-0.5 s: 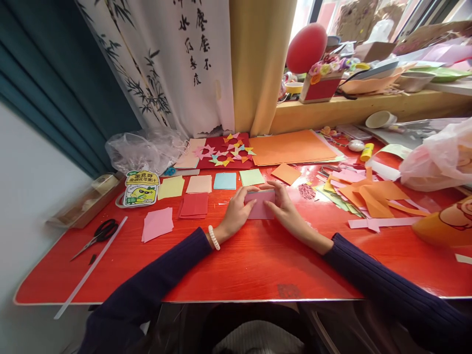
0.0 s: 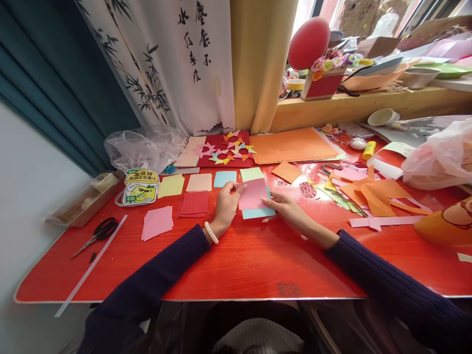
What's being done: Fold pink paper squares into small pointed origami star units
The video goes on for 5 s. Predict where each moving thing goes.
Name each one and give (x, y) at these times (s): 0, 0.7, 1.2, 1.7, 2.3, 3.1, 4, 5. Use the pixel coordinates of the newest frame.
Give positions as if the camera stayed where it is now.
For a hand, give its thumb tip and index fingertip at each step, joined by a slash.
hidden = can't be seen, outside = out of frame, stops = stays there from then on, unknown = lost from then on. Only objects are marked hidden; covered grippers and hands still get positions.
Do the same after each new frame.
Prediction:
pink paper square: (252, 194) (247, 193) (246, 198) (250, 201) (248, 217) (248, 215) (237, 209) (237, 214)
stack of pink and blue paper squares: (259, 205) (265, 198) (268, 196) (266, 201) (273, 197) (283, 190) stops
left hand: (246, 185)/(244, 191) (240, 184)/(241, 184) (241, 185)/(239, 188) (245, 187)/(241, 190) (245, 202)/(244, 195) (231, 220)/(243, 215) (237, 212)/(235, 204) (235, 209)/(234, 217)

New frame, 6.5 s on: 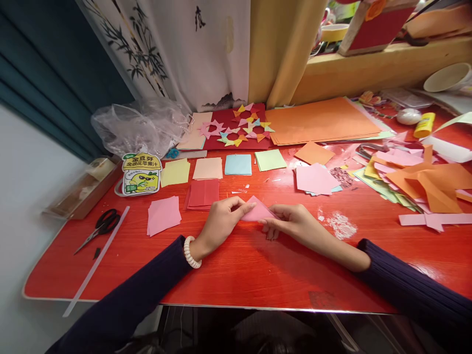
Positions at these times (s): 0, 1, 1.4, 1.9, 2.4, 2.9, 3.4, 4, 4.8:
pink paper square: (257, 209) (257, 203) (257, 203) (258, 201) (258, 201) (257, 206) (255, 201) (263, 193) (264, 203)
left hand: (254, 204)/(246, 216) (259, 213)/(256, 208) (256, 207)/(248, 214) (255, 207)/(249, 212) (255, 207)/(250, 216) (261, 216)/(257, 224) (255, 207)/(254, 218) (244, 201)/(250, 195) (243, 195)/(254, 207)
right hand: (263, 220)/(266, 229) (265, 212)/(267, 223) (266, 212)/(267, 222) (265, 209)/(269, 220) (266, 206)/(271, 220) (265, 216)/(269, 226) (269, 209)/(275, 222) (277, 198)/(285, 212) (276, 193)/(274, 212)

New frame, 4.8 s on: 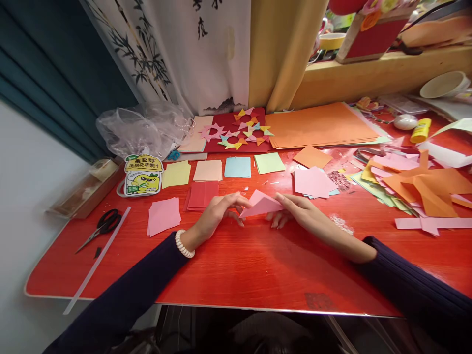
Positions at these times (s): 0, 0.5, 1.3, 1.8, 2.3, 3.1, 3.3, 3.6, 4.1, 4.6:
pink paper square: (262, 205) (265, 220) (268, 205) (266, 211) (264, 212) (258, 218) stops
left hand: (241, 197)/(252, 209) (252, 212)/(263, 202) (257, 233)/(278, 228) (250, 233)/(266, 228) (258, 217)/(258, 217) (259, 213)/(259, 219) (259, 213)/(259, 219) (258, 213)/(261, 219) (256, 211)/(257, 221) (256, 210)/(257, 220)
right hand: (274, 195)/(271, 214) (267, 218)/(264, 222) (275, 206)/(270, 200) (270, 211)/(262, 202) (268, 213)/(264, 217) (262, 221)/(264, 230) (262, 221)/(264, 230) (262, 221)/(266, 232) (261, 223)/(264, 234) (260, 223)/(263, 235)

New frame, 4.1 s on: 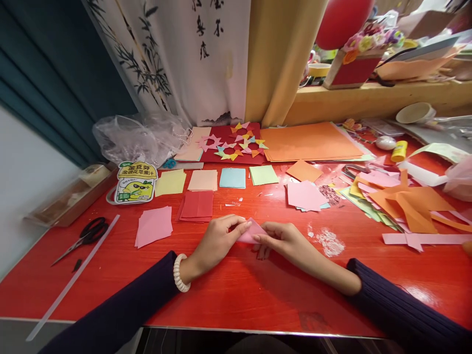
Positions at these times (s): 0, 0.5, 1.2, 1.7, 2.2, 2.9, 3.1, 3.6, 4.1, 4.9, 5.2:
pink paper square: (251, 233) (251, 232) (250, 234) (250, 230) (249, 231) (253, 218) (254, 215) (253, 215) (257, 227) stops
left hand: (250, 223)/(250, 233) (250, 222)/(251, 233) (250, 222)/(244, 236) (261, 241)/(250, 243) (256, 241)/(250, 246) (245, 221)/(240, 233) (242, 216)/(240, 231) (236, 208)/(236, 228) (241, 220)/(246, 218) (233, 224)/(246, 232) (240, 233)/(247, 233)
right hand: (255, 236)/(257, 247) (254, 236)/(256, 248) (253, 237)/(257, 249) (255, 236)/(260, 248) (254, 237)/(259, 249) (261, 228)/(272, 237) (261, 224)/(272, 237) (260, 224)/(275, 239) (263, 216)/(274, 236) (266, 223)/(260, 211) (268, 224)/(259, 208)

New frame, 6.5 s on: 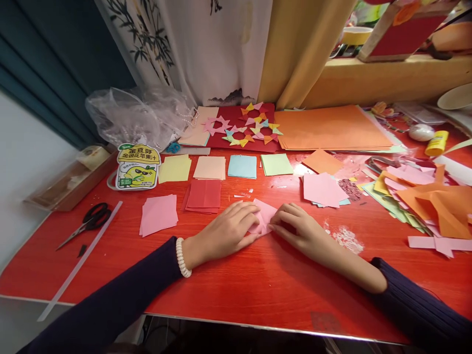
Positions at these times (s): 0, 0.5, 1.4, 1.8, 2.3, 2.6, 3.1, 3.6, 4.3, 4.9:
left hand: (259, 232)/(257, 226) (257, 235)/(262, 229) (258, 237)/(261, 231) (262, 240)/(269, 232) (261, 241)/(258, 237) (256, 243)/(255, 242) (261, 245)/(269, 235) (258, 248)/(254, 232) (254, 242)/(256, 232) (258, 247)/(260, 227)
right hand: (274, 225)/(273, 230) (272, 223)/(277, 229) (272, 222)/(276, 225) (271, 222)/(276, 226) (274, 222)/(276, 224) (279, 221)/(281, 224) (277, 229)/(269, 231) (278, 229)/(267, 224) (276, 231)/(262, 221) (275, 230)/(262, 220)

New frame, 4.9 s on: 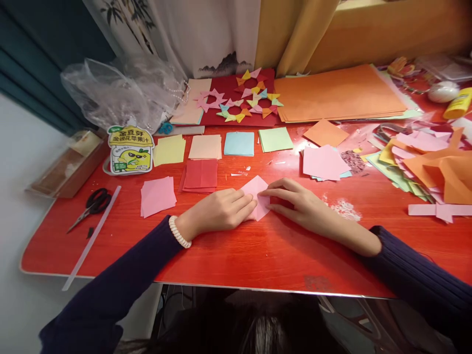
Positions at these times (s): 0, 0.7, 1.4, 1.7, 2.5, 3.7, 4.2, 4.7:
left hand: (254, 221)/(257, 203) (259, 219)/(256, 202) (246, 200)/(255, 193) (249, 201)/(248, 202) (247, 211)/(252, 200) (256, 199)/(254, 202) (256, 196)/(250, 199) (256, 196)/(249, 197)
right hand: (272, 204)/(259, 196) (272, 201)/(258, 198) (269, 203)/(257, 194) (273, 206)/(260, 201) (274, 208)/(261, 204) (277, 215)/(266, 210) (276, 212)/(270, 214) (275, 210)/(270, 212)

